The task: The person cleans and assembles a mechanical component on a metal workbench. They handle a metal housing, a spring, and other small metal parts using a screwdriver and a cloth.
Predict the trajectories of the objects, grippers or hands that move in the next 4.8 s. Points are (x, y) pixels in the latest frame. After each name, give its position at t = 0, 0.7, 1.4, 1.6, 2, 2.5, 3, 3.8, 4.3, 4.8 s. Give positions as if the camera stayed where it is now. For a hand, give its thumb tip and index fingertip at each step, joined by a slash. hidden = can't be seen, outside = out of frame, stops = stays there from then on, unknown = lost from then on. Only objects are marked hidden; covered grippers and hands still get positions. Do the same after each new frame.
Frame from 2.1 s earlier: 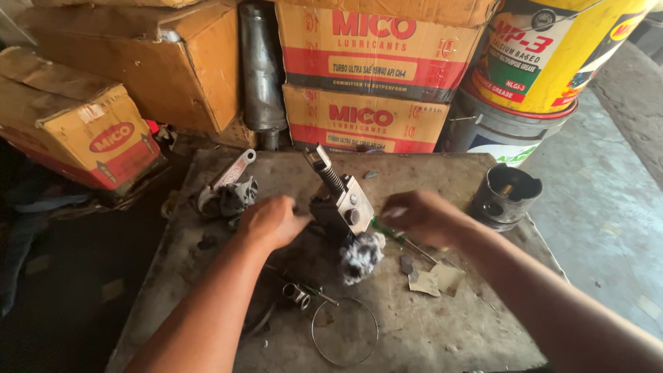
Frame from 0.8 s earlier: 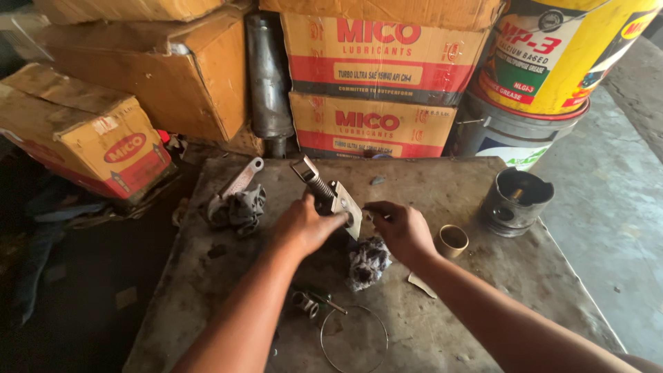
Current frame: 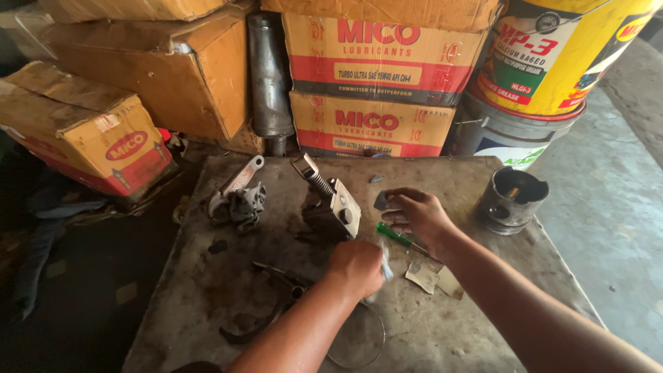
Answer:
metal housing with spring and clevis: (333, 207) (336, 209) (331, 218) (332, 221) (333, 218) (334, 217) (337, 210) (332, 207) (330, 207) (337, 209)
white grease-stained rag: (383, 267) (383, 311) stops
small dark sandpaper piece: (382, 200) (359, 211) (371, 208) (353, 214) hidden hidden hidden hidden hidden hidden
left hand: (375, 265)/(370, 260) (332, 167)/(304, 182) (333, 198)/(321, 210) (338, 203)/(331, 204) (339, 197)/(331, 211) (336, 198)/(332, 203) (339, 195)/(333, 200) (339, 193)/(333, 199) (341, 196)/(336, 200) (345, 189)/(338, 202)
right hand: (396, 197)/(388, 196) (366, 210)/(364, 205) (368, 207)/(366, 203) (358, 216)/(357, 211) (354, 215)/(349, 209) (346, 229)/(353, 209) (349, 227)/(350, 209) (342, 211)/(355, 196) (341, 203)/(349, 188) (348, 202)/(344, 190)

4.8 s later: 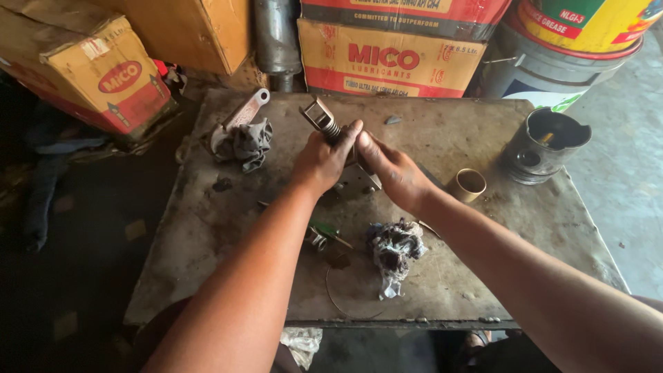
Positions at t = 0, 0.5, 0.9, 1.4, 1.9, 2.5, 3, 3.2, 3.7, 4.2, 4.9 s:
left hand: (358, 127)/(348, 143) (352, 129)/(348, 139) (345, 138)/(343, 145) (340, 115)/(339, 139) (336, 118)/(337, 147) (345, 124)/(336, 168) (349, 125)/(343, 159) (350, 128)/(341, 163) (346, 128)/(343, 146) stops
right hand: (362, 139)/(356, 130) (355, 145)/(367, 115) (354, 151)/(371, 117) (328, 181)/(355, 119) (360, 139)/(364, 119) (363, 151)/(366, 142) (362, 156)/(369, 148) (362, 165)/(364, 148) (339, 183)/(357, 148) (335, 181)/(355, 129) (335, 176)/(358, 129)

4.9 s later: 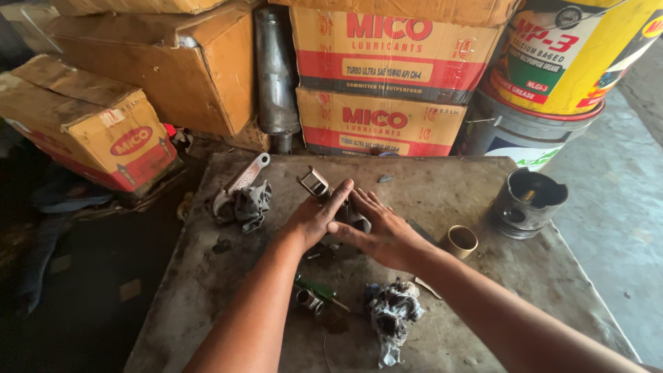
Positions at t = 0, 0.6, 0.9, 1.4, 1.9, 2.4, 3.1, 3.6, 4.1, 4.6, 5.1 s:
small dark sandpaper piece: hidden hidden hidden hidden hidden hidden hidden (348, 203) (372, 196) (365, 215) (360, 207)
left hand: (346, 187)/(342, 198) (344, 184)/(339, 194) (345, 184)/(343, 194) (346, 211)/(354, 178) (359, 185)/(356, 192) (350, 172)/(344, 183) (347, 175)/(342, 181) (347, 179)/(340, 188) (349, 181)/(342, 209) (348, 184)/(343, 203) (350, 183)/(341, 201)
right hand: (333, 232)/(353, 185) (329, 240)/(355, 189) (331, 233)/(349, 189) (331, 226)/(348, 181) (333, 241)/(339, 192) (331, 237)/(347, 177) (329, 244)/(342, 180) (334, 228)/(347, 184) (377, 194)/(378, 190) (370, 217)/(366, 210) (370, 213)/(363, 201)

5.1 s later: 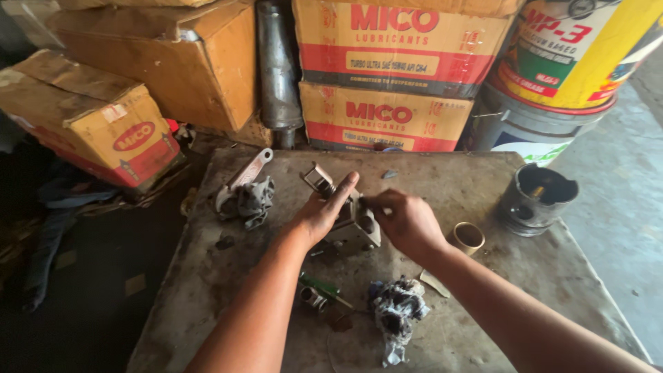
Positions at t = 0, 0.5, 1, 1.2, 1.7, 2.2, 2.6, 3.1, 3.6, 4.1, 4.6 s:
small dark sandpaper piece: (363, 204) (367, 211) (363, 208) (363, 209) (363, 208) (362, 208) (363, 209) (371, 216) (373, 217) (365, 208) (370, 214)
right hand: (373, 210)/(366, 199) (377, 221)/(368, 209) (372, 216)/(361, 205) (373, 218)/(364, 207) (375, 218)/(364, 205) (372, 218)/(361, 205) (372, 219)/(363, 208) (380, 225)/(370, 213) (379, 223)/(369, 211) (375, 222)/(365, 211) (380, 224)/(370, 213)

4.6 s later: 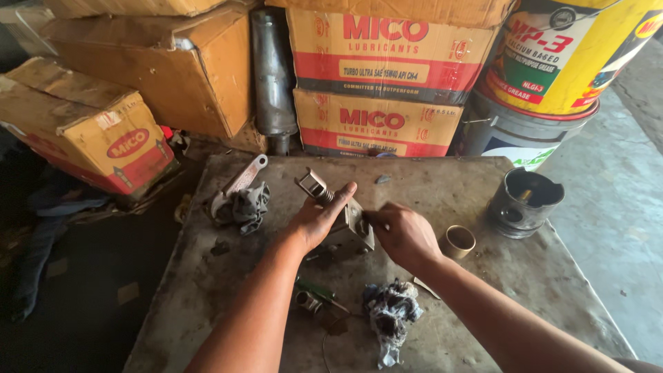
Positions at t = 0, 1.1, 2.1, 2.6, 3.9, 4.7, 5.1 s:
small dark sandpaper piece: (366, 217) (366, 216) (365, 237) hidden hidden hidden hidden
left hand: (351, 190)/(344, 204) (353, 191)/(343, 199) (349, 190)/(338, 201) (352, 198)/(342, 203) (346, 200)/(340, 207) (337, 180)/(341, 202) (336, 179)/(338, 203)
right hand: (375, 226)/(365, 215) (374, 223)/(362, 212) (368, 256)/(365, 240) (356, 292)/(374, 229) (345, 275)/(361, 201) (353, 239)/(364, 205) (352, 236)/(360, 210)

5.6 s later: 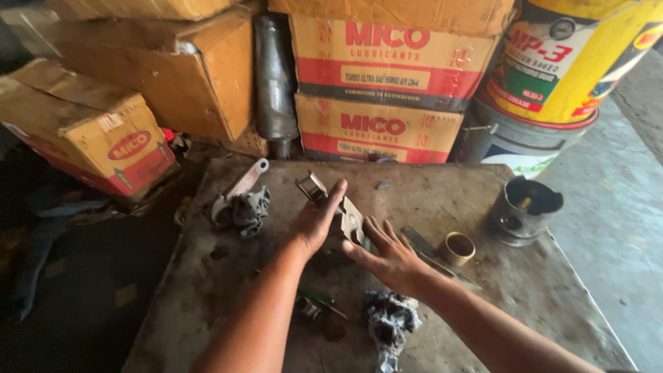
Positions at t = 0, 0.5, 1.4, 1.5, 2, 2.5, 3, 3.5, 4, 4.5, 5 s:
small dark sandpaper piece: hidden hidden (353, 209) (356, 211) (356, 213) (357, 206) (348, 225) (355, 213) (361, 204) (360, 200) (366, 203)
left hand: (340, 184)/(342, 205) (340, 186)/(343, 207) (344, 189)/(343, 209) (345, 190)/(344, 206) (351, 191)/(344, 213) (349, 190)/(346, 213) (349, 190)/(340, 215) (350, 190)/(340, 219) (352, 193)/(346, 216) (351, 192)/(344, 216) (350, 185)/(342, 205)
right hand: (353, 252)/(353, 221) (339, 233)/(355, 202) (358, 219)/(357, 202) (359, 219)/(356, 200) (358, 226)/(358, 216) (363, 216)/(355, 206) (347, 243)/(350, 216) (362, 220)/(365, 205) (367, 212)/(364, 201) (365, 209)/(362, 197) (365, 215)/(363, 206)

